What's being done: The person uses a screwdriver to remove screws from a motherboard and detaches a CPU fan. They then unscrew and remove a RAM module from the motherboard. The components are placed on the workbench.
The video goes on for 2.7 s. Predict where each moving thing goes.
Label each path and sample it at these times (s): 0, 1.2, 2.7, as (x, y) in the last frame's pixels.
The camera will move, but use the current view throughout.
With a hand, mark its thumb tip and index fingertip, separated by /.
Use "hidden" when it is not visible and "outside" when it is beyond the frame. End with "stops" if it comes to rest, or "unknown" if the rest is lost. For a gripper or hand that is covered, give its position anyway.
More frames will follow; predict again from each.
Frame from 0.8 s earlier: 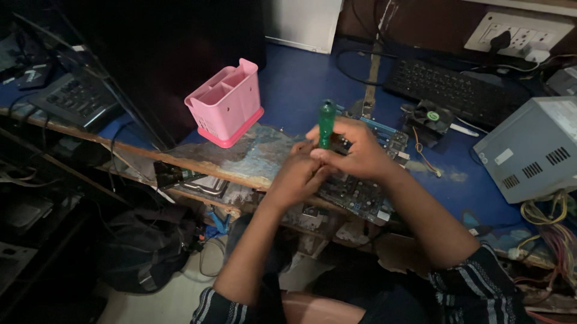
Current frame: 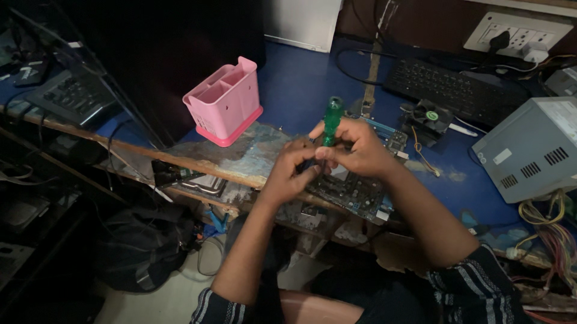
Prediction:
green-handled screwdriver: (331, 127) (329, 134) (371, 90)
left hand: (320, 169)/(323, 162) (329, 175)/(326, 165) (318, 185)/(319, 177)
right hand: (318, 153)/(313, 137) (316, 162)/(308, 134) (354, 102)/(371, 80)

